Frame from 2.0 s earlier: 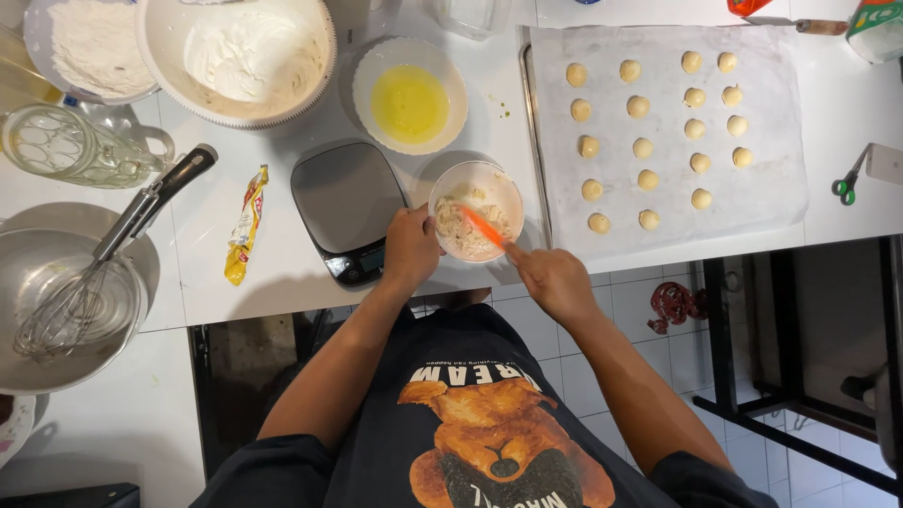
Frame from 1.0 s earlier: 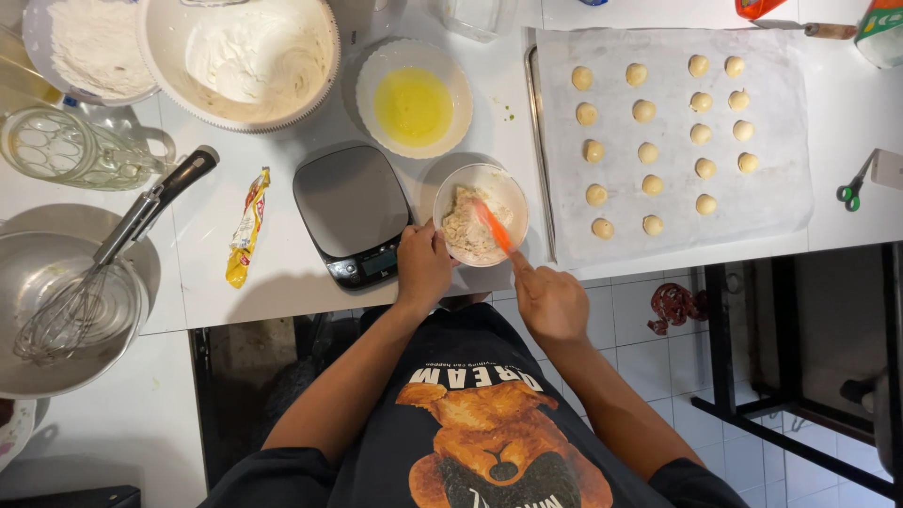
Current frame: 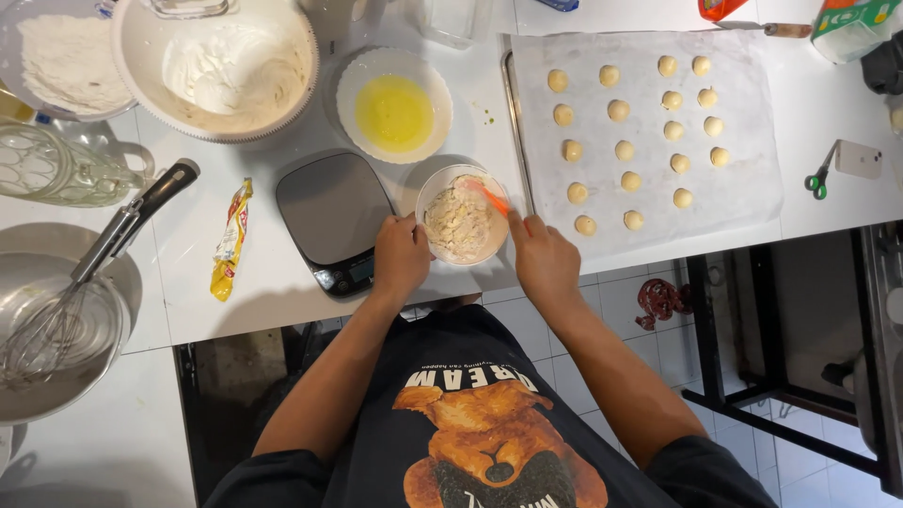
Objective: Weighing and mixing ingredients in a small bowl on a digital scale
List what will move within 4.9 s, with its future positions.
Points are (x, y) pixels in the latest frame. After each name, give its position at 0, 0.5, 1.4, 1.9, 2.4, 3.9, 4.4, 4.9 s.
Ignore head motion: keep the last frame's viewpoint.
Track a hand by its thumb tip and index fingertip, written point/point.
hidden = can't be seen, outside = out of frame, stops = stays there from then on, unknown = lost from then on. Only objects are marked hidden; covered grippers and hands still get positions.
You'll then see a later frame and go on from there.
orange silicone spatula: (498, 203) (480, 228) (489, 200) (480, 226) (473, 233) (493, 222) (490, 225) (486, 243)
right hand: (523, 236)/(513, 215) (512, 260)/(499, 238) (525, 230)/(511, 218) (500, 262)/(495, 244) (493, 258)/(488, 244) (524, 246)/(515, 238) (520, 257)/(505, 239) (521, 275)/(505, 257)

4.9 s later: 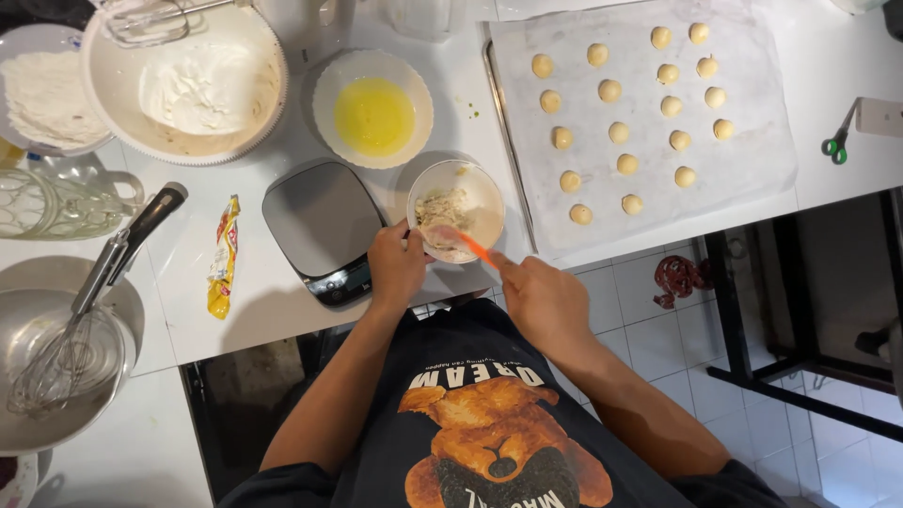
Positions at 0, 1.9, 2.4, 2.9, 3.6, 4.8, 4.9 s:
orange silicone spatula: (473, 247) (418, 211) (473, 201) (468, 182) (471, 225) (471, 204) (470, 216)
small white bowl of crumbly dough: (456, 212) hidden (446, 207) (443, 201) stops
right hand: (510, 277)/(494, 259) (510, 253)/(516, 238) (502, 235)/(485, 211) (505, 214)/(487, 192) (513, 237)/(488, 222) (503, 218)/(485, 205) (505, 236)/(487, 223)

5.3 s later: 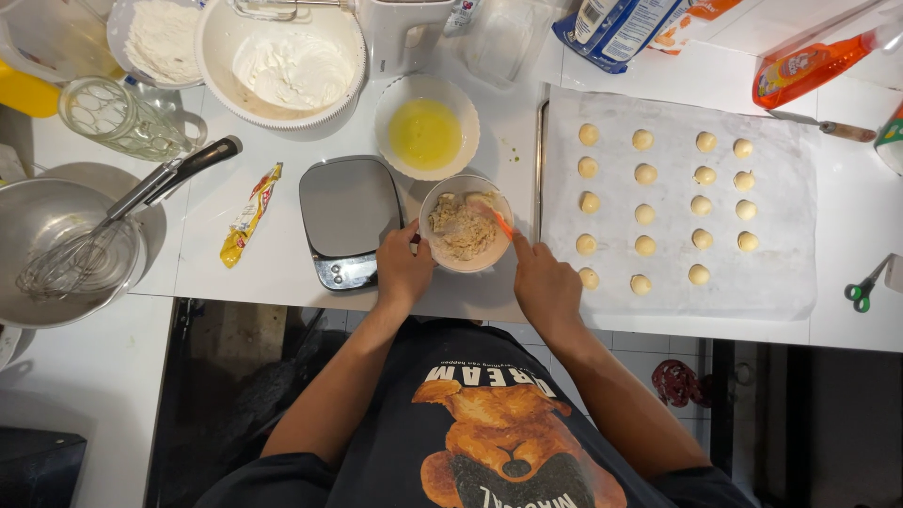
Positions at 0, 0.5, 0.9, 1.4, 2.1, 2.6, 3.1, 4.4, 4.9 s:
orange silicone spatula: (502, 224) (484, 253) (496, 255) (506, 258) (529, 241) (516, 234) (481, 259) (485, 250) (492, 245)
left hand: (421, 240)/(417, 223) (428, 248)/(414, 228) (485, 283)/(501, 254) (491, 284)/(490, 233) (475, 240)/(466, 231) (458, 241)/(456, 212) (411, 202)/(465, 210) (434, 258)/(403, 220) (430, 249)/(398, 211)
right hand: (521, 265)/(512, 241) (517, 278)/(500, 259) (521, 279)/(513, 263) (532, 280)/(516, 269) (548, 272)/(543, 261) (534, 265)/(529, 255) (503, 298)/(494, 282) (512, 279)/(507, 273) (514, 270)/(508, 267)

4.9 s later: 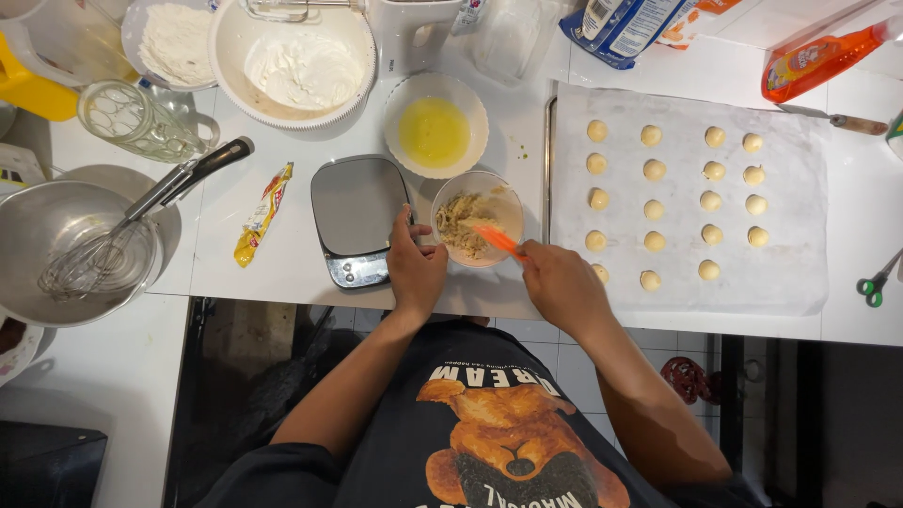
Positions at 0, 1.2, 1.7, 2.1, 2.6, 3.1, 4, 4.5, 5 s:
orange silicone spatula: (499, 240) (503, 239) (515, 254) (520, 248) (528, 254) (545, 243) (501, 244) (512, 253) (517, 247)
left hand: (437, 244)/(405, 207) (429, 224)/(408, 186) (462, 239)/(468, 203) (466, 277)/(501, 237) (466, 269)/(505, 226) (472, 260)/(479, 226) (407, 206)/(467, 205) (503, 276)/(497, 225) (510, 296)/(512, 243)
right hand: (521, 265)/(515, 262) (531, 266)/(528, 264) (544, 280)/(540, 276) (549, 282)/(542, 275) (562, 290)/(552, 283) (573, 279)/(565, 274) (527, 274)/(521, 277) (544, 274)/(534, 261) (546, 279)/(535, 256)

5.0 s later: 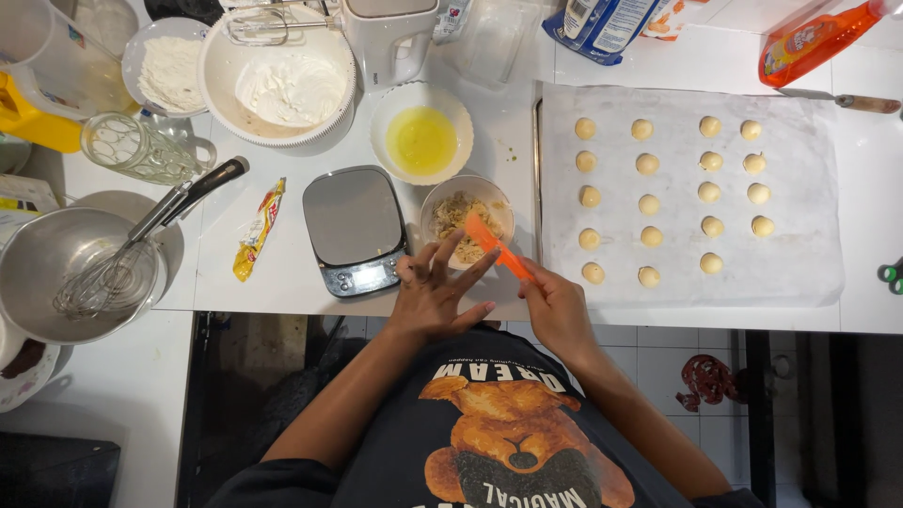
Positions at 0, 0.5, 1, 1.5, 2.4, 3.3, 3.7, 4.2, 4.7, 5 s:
orange silicone spatula: (498, 250) (506, 257) (510, 266) (508, 258) (497, 241) (484, 249) (509, 242) (486, 260) (497, 256) (505, 254)
left hand: (492, 299)/(490, 246) (487, 292)/(494, 247) (480, 286)/(480, 239) (470, 297)/(467, 246) (428, 230)/(453, 216) (414, 230)/(417, 219) (427, 251)/(397, 218) (425, 249)/(397, 217) (447, 252)/(469, 214) (447, 269)/(486, 220)
right hand: (529, 280)/(517, 258) (535, 285)/(523, 270) (542, 288)/(526, 282) (556, 277)/(539, 259) (530, 283)/(519, 262) (517, 284)/(508, 263) (537, 265)/(530, 248) (519, 284)/(511, 267) (533, 287)/(520, 268) (537, 282)/(523, 260)

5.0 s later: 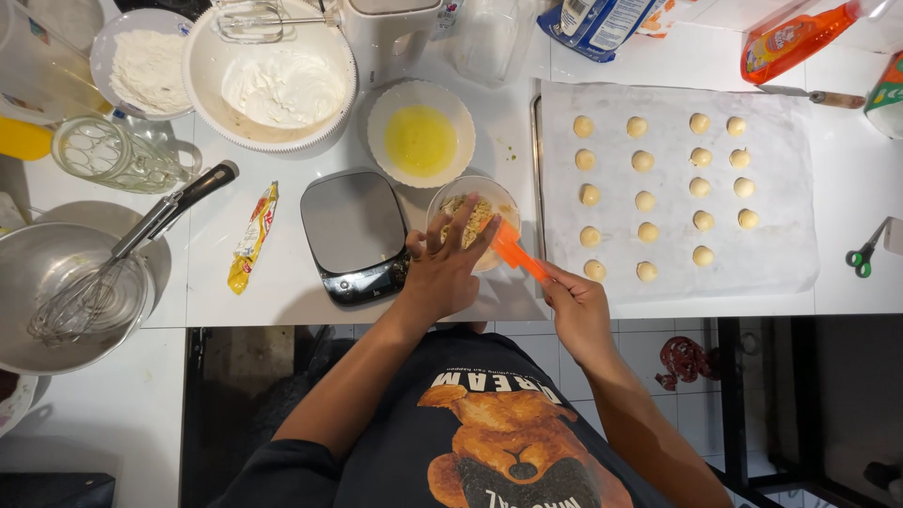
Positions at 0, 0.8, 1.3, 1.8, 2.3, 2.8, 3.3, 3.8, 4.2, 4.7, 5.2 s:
orange silicone spatula: (516, 254) (532, 245) (476, 240) (490, 239) (491, 249) (510, 238) (480, 234) (501, 227) (495, 237) (504, 238) (524, 241)
left hand: (456, 271)/(498, 221) (471, 256)/(462, 205) (413, 204)/(478, 213) (402, 220)/(464, 204) (441, 249)/(429, 218) (433, 255)/(406, 221) (421, 240)/(397, 203) (445, 255)/(418, 210) (452, 266)/(414, 223) (459, 258)/(448, 235) (485, 267)/(510, 222)
right hand: (550, 282)/(535, 260) (566, 285)/(553, 261) (514, 289)/(504, 262) (521, 282)/(510, 255) (534, 282)/(512, 260) (530, 265)/(531, 254) (505, 266)/(496, 243) (530, 261)/(513, 239) (524, 253)/(501, 237) (546, 267)/(524, 253) (552, 267)/(535, 242)

